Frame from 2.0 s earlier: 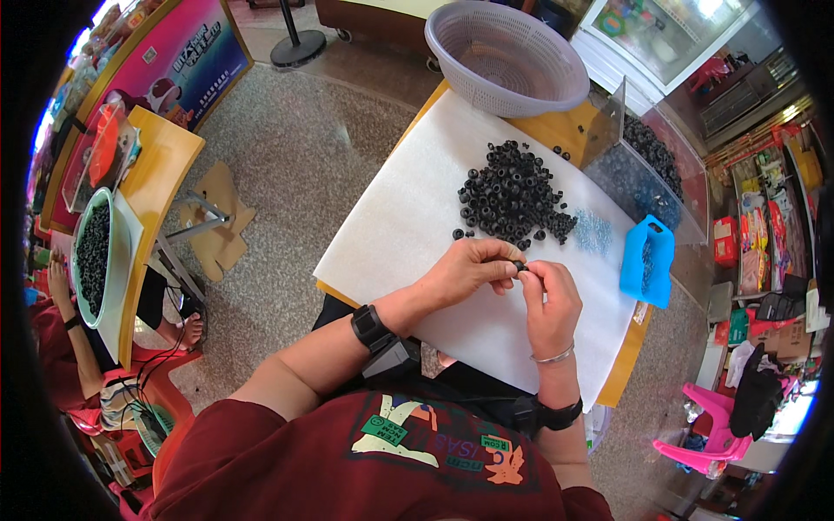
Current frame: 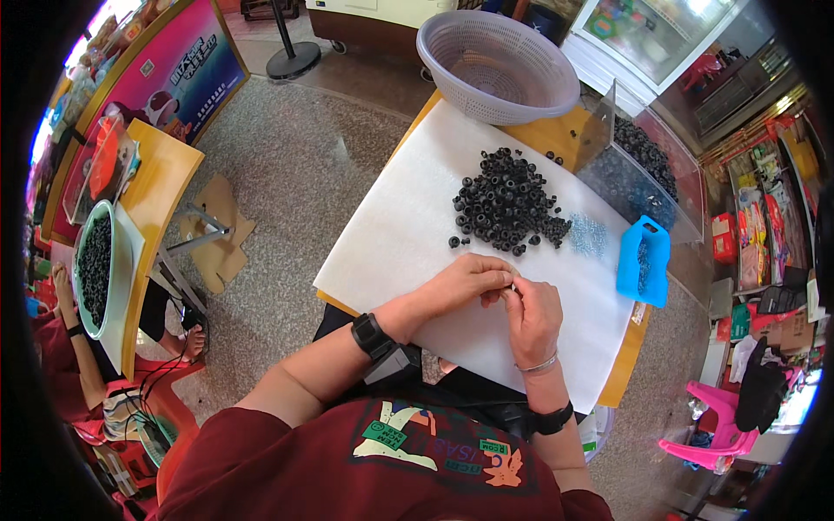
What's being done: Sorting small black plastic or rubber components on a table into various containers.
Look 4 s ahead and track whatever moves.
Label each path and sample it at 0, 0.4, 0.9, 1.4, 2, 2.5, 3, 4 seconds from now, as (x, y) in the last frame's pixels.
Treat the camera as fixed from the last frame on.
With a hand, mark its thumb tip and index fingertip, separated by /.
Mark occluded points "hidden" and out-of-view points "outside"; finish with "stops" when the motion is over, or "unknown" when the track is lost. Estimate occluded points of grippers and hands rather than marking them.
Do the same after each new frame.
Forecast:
black plastic wheel: (511, 285) (512, 280) (514, 274) (516, 268) (524, 280) (568, 259) hidden hidden
left hand: (510, 279)/(514, 290) (505, 270)/(514, 278) (504, 260)/(519, 265) (508, 269)/(517, 274) (508, 270)/(515, 281) (502, 271)/(511, 282) (505, 267)/(512, 279) (508, 263)/(515, 259)
right hand: (511, 292)/(515, 284) (514, 289)/(517, 278) (516, 283)/(522, 267) (521, 280)/(528, 264) (519, 287)/(527, 270) (561, 268)/(573, 252) (652, 174)/(663, 164) (518, 274)/(520, 263)

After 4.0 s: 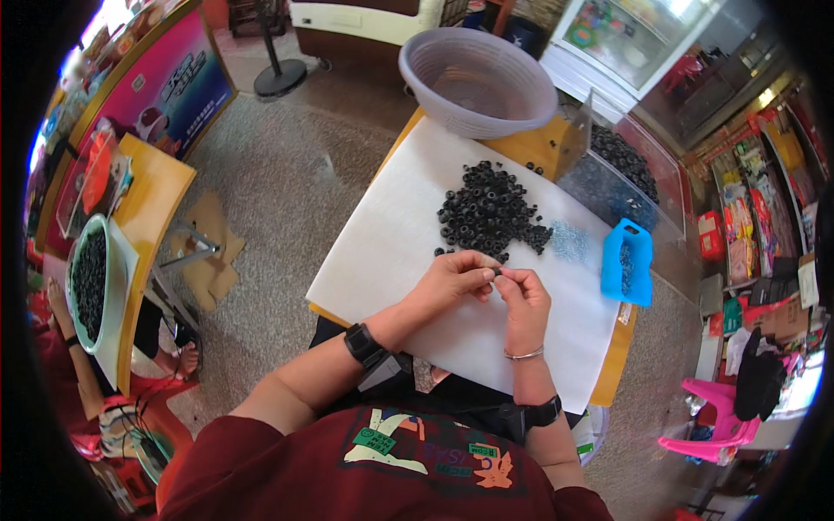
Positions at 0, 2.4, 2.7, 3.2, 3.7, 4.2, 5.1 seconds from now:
right hand: (500, 281)/(501, 270) (508, 280)/(515, 274) (539, 272)/(548, 256) (549, 258)/(557, 239) (530, 312)/(532, 287) (572, 323)/(582, 309) (504, 290)/(508, 287)

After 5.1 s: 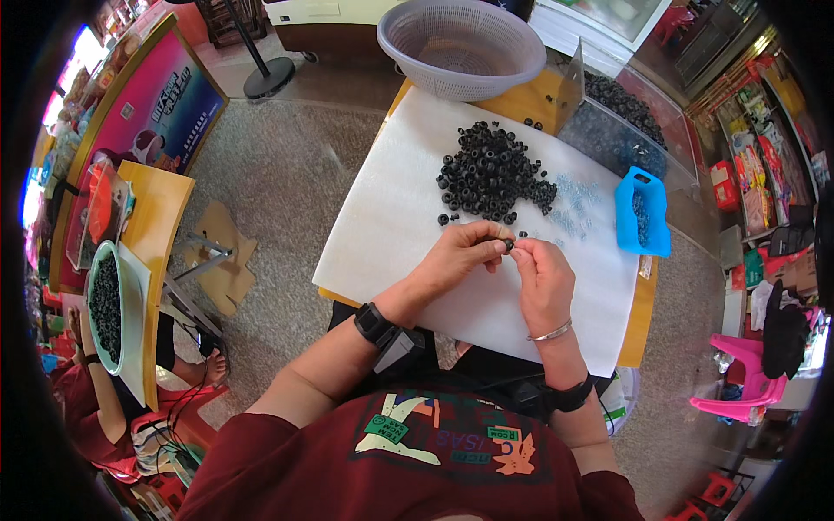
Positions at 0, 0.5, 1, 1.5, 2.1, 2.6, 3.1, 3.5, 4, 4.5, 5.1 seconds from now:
left hand: (504, 246)/(512, 242) (506, 256)/(514, 256) (494, 232)/(505, 227) (498, 235)/(508, 229) (499, 238)/(509, 240) (499, 240)/(511, 246) (503, 242)/(514, 244) (498, 240)/(510, 237) (504, 247)/(513, 246) (503, 246)/(514, 244) (497, 237)/(506, 238)
right hand: (518, 251)/(522, 248) (530, 255)/(532, 252) (526, 237)/(525, 227) (515, 239)/(516, 231) (511, 246)/(518, 242) (511, 259)/(515, 251) (511, 255)/(514, 240) (605, 161)/(610, 153) (570, 213)/(571, 207) (527, 229)/(529, 215) (513, 225)/(515, 215)

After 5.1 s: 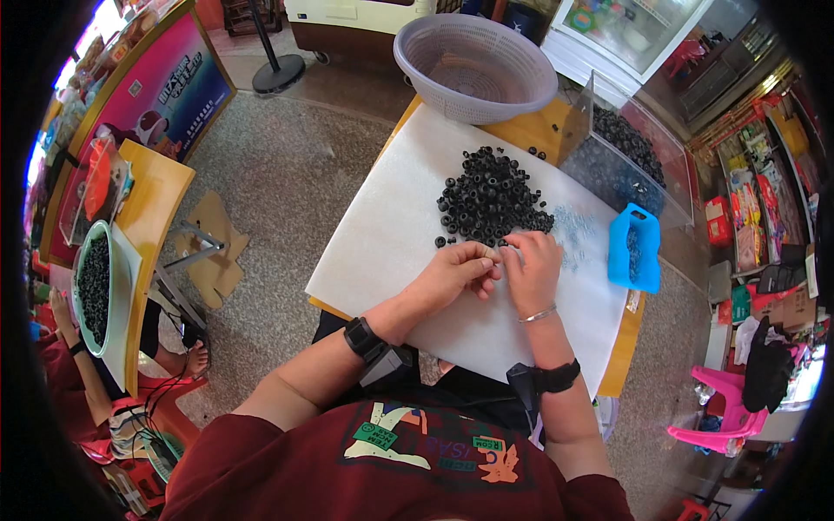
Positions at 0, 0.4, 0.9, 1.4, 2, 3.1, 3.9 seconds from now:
black plastic wheel: (502, 244) (499, 262) (492, 257) (495, 260) (500, 264) (494, 255) (495, 255)
right hand: (507, 251)/(510, 242) (506, 272)/(508, 260) (550, 273)/(551, 266) (532, 276)/(533, 270) (513, 260)/(513, 249) (532, 258)/(532, 247) (511, 258)/(514, 249)

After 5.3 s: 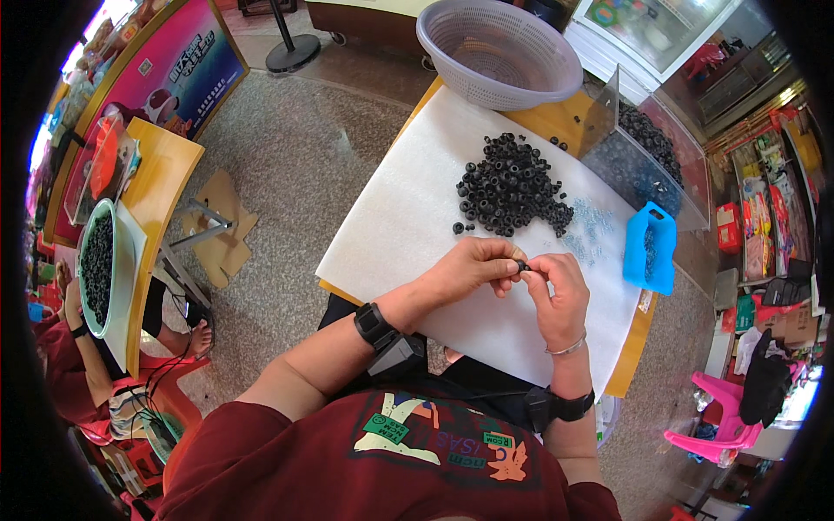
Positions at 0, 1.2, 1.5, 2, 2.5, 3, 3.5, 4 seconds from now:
black plastic wheel: (520, 266) (529, 247) (532, 242) hidden hidden hidden hidden hidden
left hand: (516, 264)/(523, 268) (514, 257)/(521, 259) (512, 255)/(523, 247) (516, 268)/(524, 264) (516, 267)/(525, 263) (507, 248)/(515, 241) (510, 249)/(518, 247) (500, 242)/(514, 239)
right hand: (531, 273)/(534, 266) (518, 271)/(523, 258) (536, 250)/(539, 238) (588, 174)/(590, 161) (517, 197)/(513, 180) (534, 226)/(539, 212) (520, 265)/(530, 243) (583, 284)/(584, 277)

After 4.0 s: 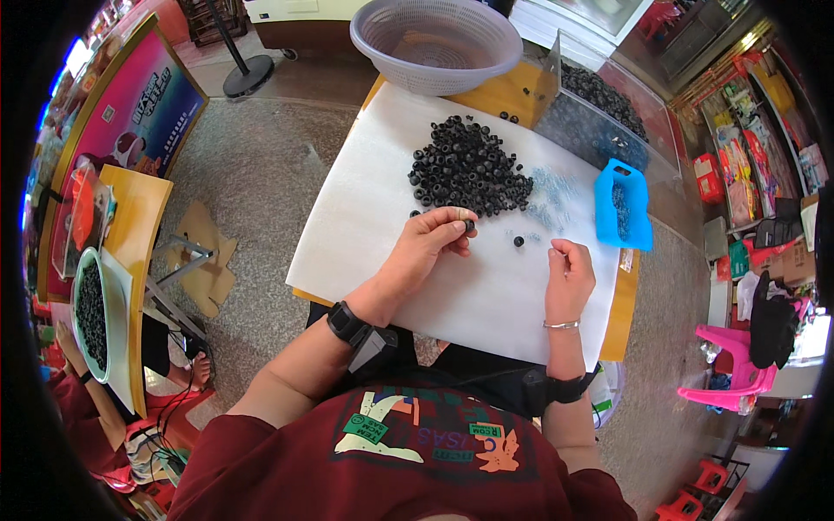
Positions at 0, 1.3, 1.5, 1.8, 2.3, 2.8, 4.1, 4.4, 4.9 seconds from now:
black plastic wheel: (468, 225) (479, 233) (483, 239) (483, 246) (476, 231) stops
small black plastic insert: hidden hidden hidden hidden hidden hidden (498, 217) (483, 222) (484, 230)
left hand: (461, 224)/(475, 219) (471, 233)/(481, 226) (475, 237)/(485, 231) (479, 244)/(489, 242) (469, 232)/(480, 227) stops
right hand: (556, 253)/(556, 245) (520, 246)/(520, 242) (496, 245)/(498, 240) (491, 252)/(496, 248) (534, 245)/(538, 246) (519, 251)/(524, 241) (502, 224)/(500, 213) (485, 230)/(487, 220) (486, 236)/(491, 229)

